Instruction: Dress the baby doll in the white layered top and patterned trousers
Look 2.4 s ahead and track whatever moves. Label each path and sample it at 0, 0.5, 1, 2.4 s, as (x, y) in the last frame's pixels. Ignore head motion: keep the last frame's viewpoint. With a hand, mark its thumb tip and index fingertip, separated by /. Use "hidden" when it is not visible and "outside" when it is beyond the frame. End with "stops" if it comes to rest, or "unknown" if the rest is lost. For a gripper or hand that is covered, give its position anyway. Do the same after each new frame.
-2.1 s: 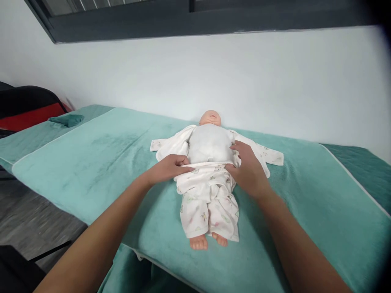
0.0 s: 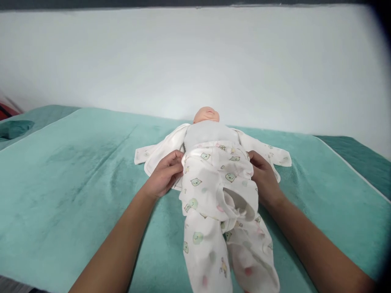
white patterned baby trousers: (221, 208) (212, 205) (213, 207) (210, 197)
left hand: (188, 166)/(185, 164) (189, 156)/(183, 163) unknown
right hand: (238, 162)/(246, 167) (227, 167)/(226, 160) (229, 165)/(227, 155) (230, 146)/(235, 150)

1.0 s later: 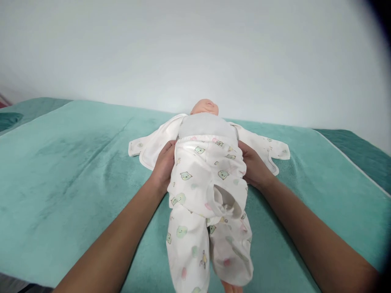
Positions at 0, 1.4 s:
white patterned baby trousers: (208, 199) (205, 190)
right hand: (225, 157)/(224, 147) (227, 138)/(232, 142)

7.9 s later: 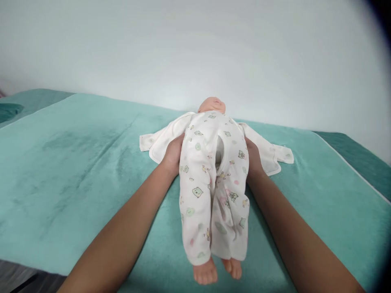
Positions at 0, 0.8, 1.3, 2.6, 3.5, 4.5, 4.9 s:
white patterned baby trousers: (213, 171) (224, 238) (233, 263) outside (213, 192) (215, 201) (212, 211)
baby doll: (213, 140) (215, 163) (215, 163) (215, 163) (214, 162) (216, 163) (212, 164)
left hand: (193, 132)/(199, 136) (186, 243)/(190, 228) (201, 274)/(196, 253) outside/(168, 290) (193, 183)/(199, 173) (185, 186)/(185, 188) (175, 189)/(181, 192)
right hand: (232, 143)/(230, 141) (228, 268)/(228, 250) (218, 278)/(213, 279) outside (226, 181)/(222, 170) (240, 202)/(232, 202) (265, 184)/(268, 177)

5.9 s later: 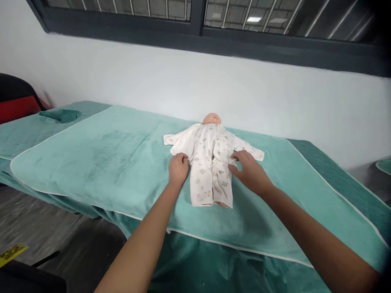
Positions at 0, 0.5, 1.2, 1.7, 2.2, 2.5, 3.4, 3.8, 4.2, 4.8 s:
left hand: (184, 159)/(188, 159) (179, 159)/(182, 156) (177, 147)/(176, 148) (220, 145)/(217, 155) (208, 123)/(212, 124) (211, 122)/(211, 125) (212, 122)/(212, 122) (213, 120)/(214, 120) (214, 121)/(213, 120) (211, 124)/(214, 122)
right hand: (231, 167)/(231, 161) (229, 172)/(231, 176) (212, 128)/(209, 127) (215, 128)/(216, 126) (216, 128)/(217, 130) (216, 121)/(215, 124) (215, 120)/(213, 121) (217, 121)/(214, 123) (211, 125)/(213, 123) (217, 123)/(218, 120)

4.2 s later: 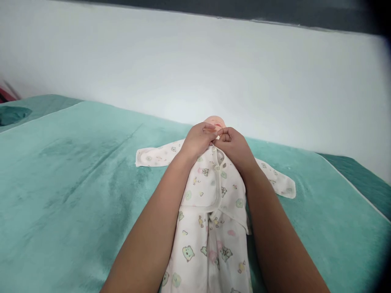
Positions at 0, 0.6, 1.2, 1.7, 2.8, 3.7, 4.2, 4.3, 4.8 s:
left hand: (219, 133)/(217, 130) (213, 137)/(218, 134) (214, 144)/(215, 149) (219, 150)/(215, 155) (218, 150)/(217, 158) (219, 170)/(216, 173) (225, 177)/(222, 176) (224, 175)/(221, 176) (229, 165)/(221, 172)
right hand: (214, 142)/(217, 136) (225, 138)/(225, 132) (221, 159)/(223, 158) (224, 152)/(221, 151) (214, 161)/(213, 144) (222, 178)/(227, 186) (227, 171)/(227, 171) (226, 170)/(225, 172) (230, 167)/(229, 169)

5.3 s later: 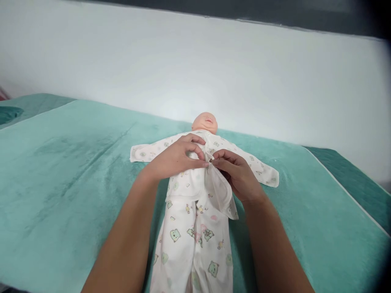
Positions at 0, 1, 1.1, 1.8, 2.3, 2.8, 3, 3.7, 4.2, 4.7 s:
left hand: (209, 162)/(205, 165) (209, 158)/(205, 163) (211, 160)/(205, 163) (209, 165)/(204, 164) (207, 163)/(203, 157) (206, 164)/(204, 161) (210, 161)/(207, 160) (154, 183)/(153, 169) (141, 154)/(145, 140) (132, 148)/(136, 136)
right hand: (213, 160)/(213, 162) (208, 164)/(212, 166) (208, 165)/(212, 167) (201, 176)/(207, 166) (199, 170)/(203, 157) (210, 162)/(204, 155) (224, 152)/(221, 149) (246, 218)/(248, 194) (268, 170)/(270, 162) (270, 161)/(271, 155)

